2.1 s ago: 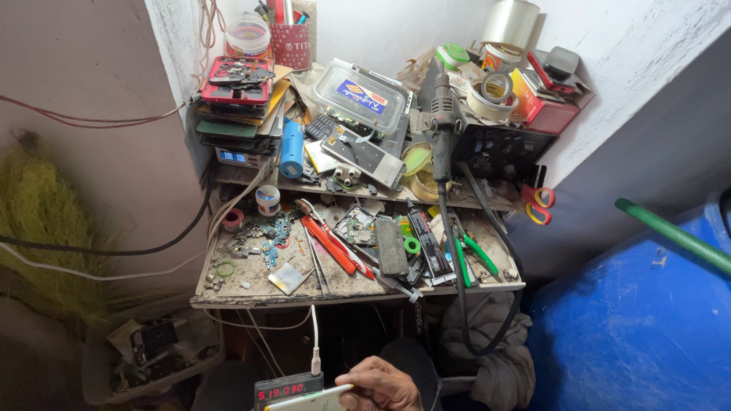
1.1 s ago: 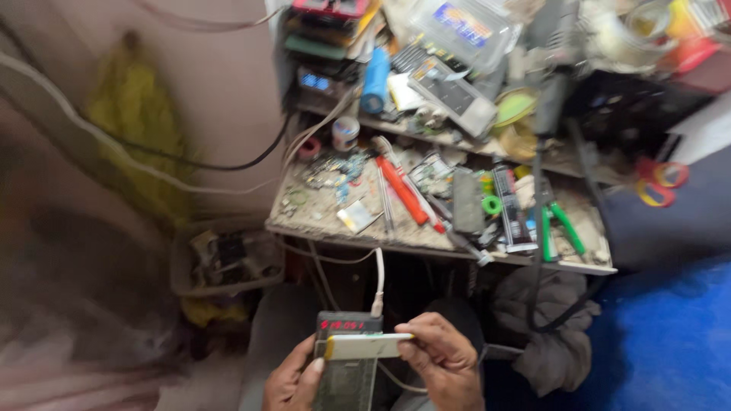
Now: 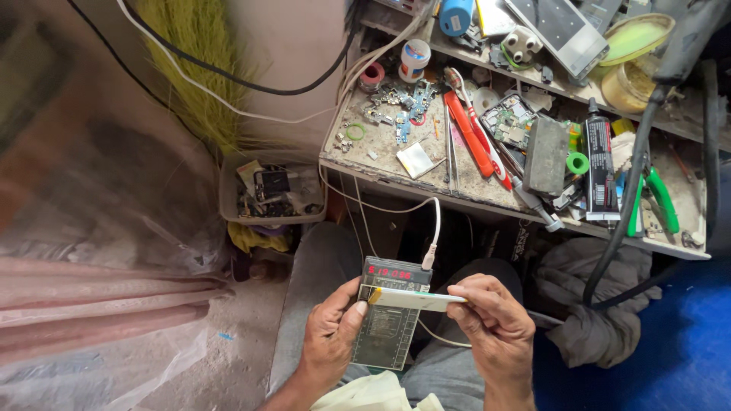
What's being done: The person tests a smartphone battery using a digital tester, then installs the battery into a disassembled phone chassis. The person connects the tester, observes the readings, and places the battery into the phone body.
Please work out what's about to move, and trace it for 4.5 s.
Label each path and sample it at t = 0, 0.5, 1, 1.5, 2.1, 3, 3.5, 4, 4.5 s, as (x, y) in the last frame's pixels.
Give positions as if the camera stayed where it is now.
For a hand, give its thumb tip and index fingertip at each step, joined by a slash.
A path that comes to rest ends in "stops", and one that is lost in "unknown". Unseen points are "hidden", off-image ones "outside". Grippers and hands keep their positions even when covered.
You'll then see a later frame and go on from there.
white phone battery with yellow edges: (415, 300) (415, 299) (414, 299) (413, 299) (414, 299) (487, 283) (496, 368) outside outside
black digital battery tester: (388, 316) (388, 315) (387, 316) (386, 316) (387, 317) (385, 312) (357, 311) stops
left hand: (362, 305)/(375, 280) (362, 305)/(375, 279) (362, 305)/(375, 281) (361, 305)/(374, 281) (363, 305)/(374, 280) (367, 303)/(362, 255) (339, 302)/(331, 256) stops
right hand: (449, 313)/(454, 290) (450, 310)/(453, 291) (450, 311)/(453, 290) (448, 311)/(451, 290) (450, 308)/(452, 288) (523, 285)/(513, 267) (511, 328)/(490, 315) (499, 391)/(471, 387) (495, 393)/(469, 391)

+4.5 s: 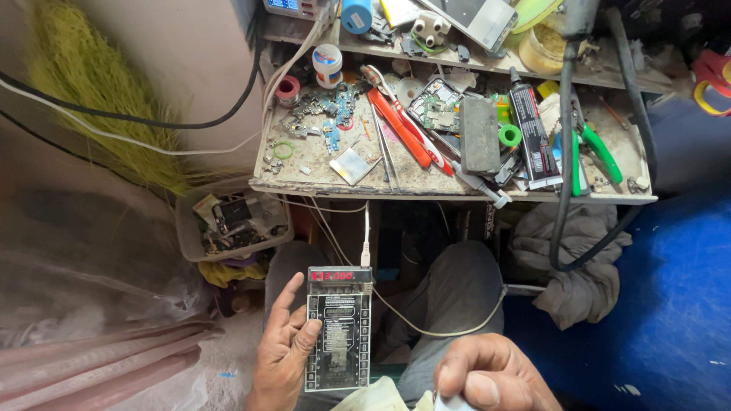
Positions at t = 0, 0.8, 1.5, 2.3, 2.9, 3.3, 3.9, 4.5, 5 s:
white phone battery with yellow edges: (453, 404) (451, 407) (412, 219) (356, 147) stops
black digital battery tester: (339, 329) (339, 330) (330, 329) (326, 336) (337, 332) (334, 338) (303, 360) (299, 354) (299, 341)
white USB cable: (367, 225) (367, 225) (367, 225) (367, 225) (378, 235) (373, 243) (361, 261) stops
grey rectangular block: (480, 134) (480, 134) (480, 134) (480, 134) (480, 134) (480, 134) (480, 134) (484, 129) (626, 151)
left hand: (314, 323)/(300, 278) (315, 324)/(300, 278) (312, 321)/(297, 277) (311, 324)/(309, 285) (324, 317)/(327, 280) (331, 325)/(323, 284) (299, 347)/(284, 318) (298, 338)/(272, 307) (284, 326)/(258, 300)
right hand: (477, 379)/(453, 382) (475, 382)/(454, 386) (458, 224)/(454, 192) (387, 148)/(397, 129) (383, 267)/(374, 268) (372, 273)/(365, 278) (404, 269)/(415, 259) (473, 155)/(508, 136) (612, 174)/(648, 167)

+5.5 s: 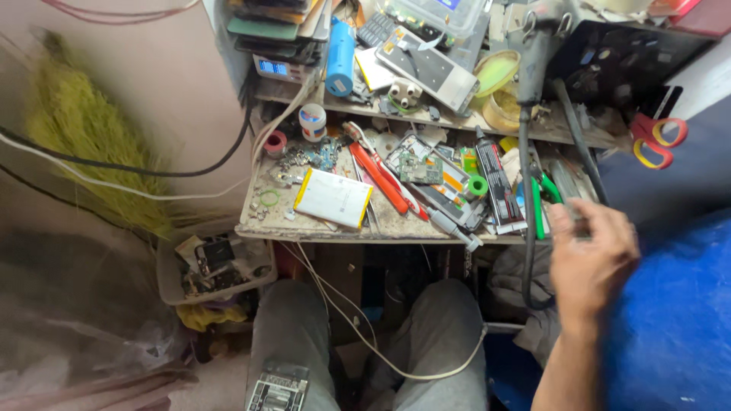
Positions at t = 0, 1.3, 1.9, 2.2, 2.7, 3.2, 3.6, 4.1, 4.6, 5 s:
green solder wire spool: (477, 185) (513, 128) (385, 130) (328, 149) stops
open phone chassis: (437, 182) (437, 182) (437, 182) (437, 182) (437, 182) (434, 174) (428, 162) (406, 197) (383, 342) (375, 349)
green phone motherboard: (420, 169) (420, 169) (420, 169) (420, 169) (420, 169) (421, 166) (417, 150) (393, 188) (366, 322) (361, 338)
left hand: outside/(372, 399) outside/(334, 393) outside/(320, 399) unknown
right hand: (546, 212)/(563, 206) (527, 123)/(519, 109) (390, 143)/(391, 113) (330, 164)/(322, 135) (445, 204)/(463, 157) (432, 203)/(460, 154) (427, 188)/(455, 144) (413, 234)/(444, 183) (387, 352)/(401, 299) (396, 351)/(402, 325)

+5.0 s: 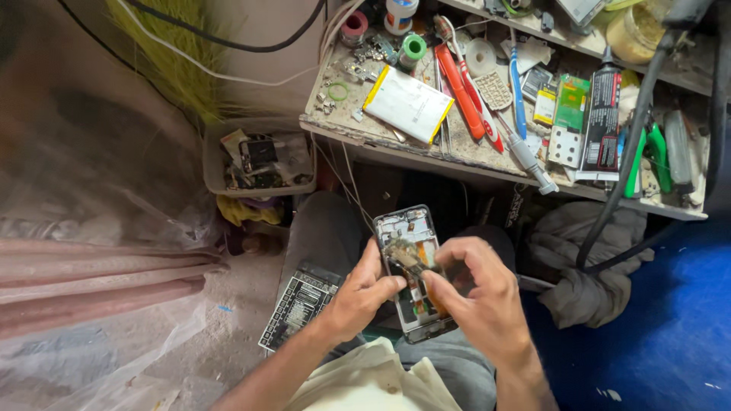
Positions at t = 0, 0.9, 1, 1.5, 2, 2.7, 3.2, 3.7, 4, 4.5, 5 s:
open phone chassis: (416, 273) (403, 287) (404, 288) (404, 290) (406, 289) (404, 287) (405, 284) (393, 279) (394, 281) (391, 287) (388, 290)
green phone motherboard: (408, 258) (409, 298) (409, 299) (410, 304) (413, 299) (409, 299) (412, 296) (404, 293) (406, 295) (432, 220) (410, 229)
tiny dark phone component: hidden (412, 246) (410, 246) (399, 254) (478, 150) (480, 143) stops
left hand: (400, 283)/(405, 234) (401, 290)/(390, 227) (401, 291)/(390, 229) (399, 294)/(388, 230) (402, 291)/(391, 229) (402, 293)/(388, 220) (403, 290)/(387, 223) (395, 285)/(381, 220) (396, 287)/(383, 224) (395, 292)/(380, 229) (390, 295)/(369, 227)
right hand: (430, 280)/(442, 258) (418, 250)/(420, 235) (414, 252)/(415, 237) (404, 257)/(405, 247) (482, 144)/(484, 135) (396, 254)/(395, 244) (454, 186)/(463, 183) (427, 266)/(438, 238) (418, 306)/(427, 280) (458, 238)/(457, 228) (433, 243)/(433, 233)

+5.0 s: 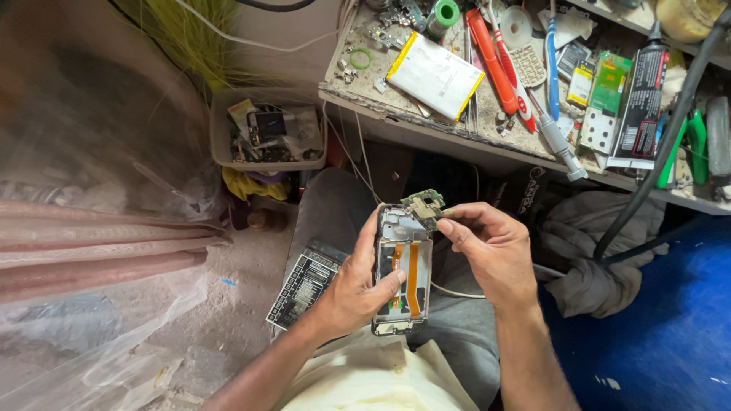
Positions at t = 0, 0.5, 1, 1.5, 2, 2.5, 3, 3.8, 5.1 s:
green phone motherboard: (424, 209) (422, 208) (432, 204) (431, 205) (403, 222) (400, 223) (399, 224) (396, 230) (391, 226)
left hand: (400, 274)/(381, 205) (399, 273)/(378, 203) (399, 273)/(376, 202) (397, 268)/(367, 201) (393, 271)/(376, 203) (387, 271)/(376, 206) (386, 272)/(377, 208) (373, 235)/(383, 231) (377, 246)/(382, 228)
right hand: (445, 225)/(446, 214) (443, 225)/(443, 216) (445, 225)/(448, 215) (441, 225)/(441, 218) (428, 226)/(423, 211) (426, 222)/(423, 210) (421, 221)/(421, 212) (417, 257)/(424, 243) (423, 244)/(428, 238)

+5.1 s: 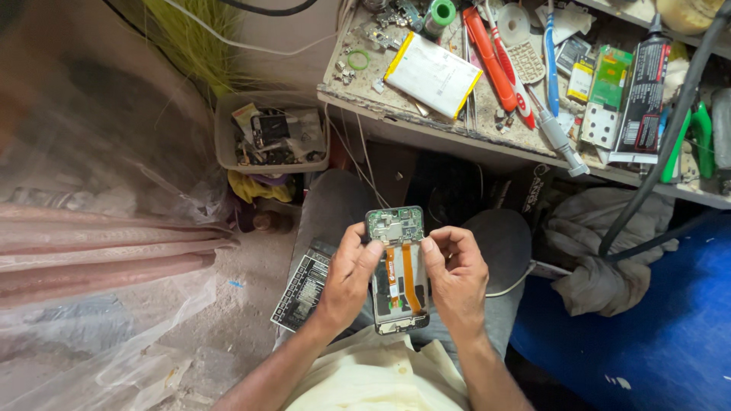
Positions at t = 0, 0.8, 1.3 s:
left hand: (379, 246)/(385, 229) (386, 246)/(390, 239) (387, 252)/(392, 244)
right hand: (426, 244)/(431, 237) (409, 254)/(420, 237) (404, 254)/(405, 240)

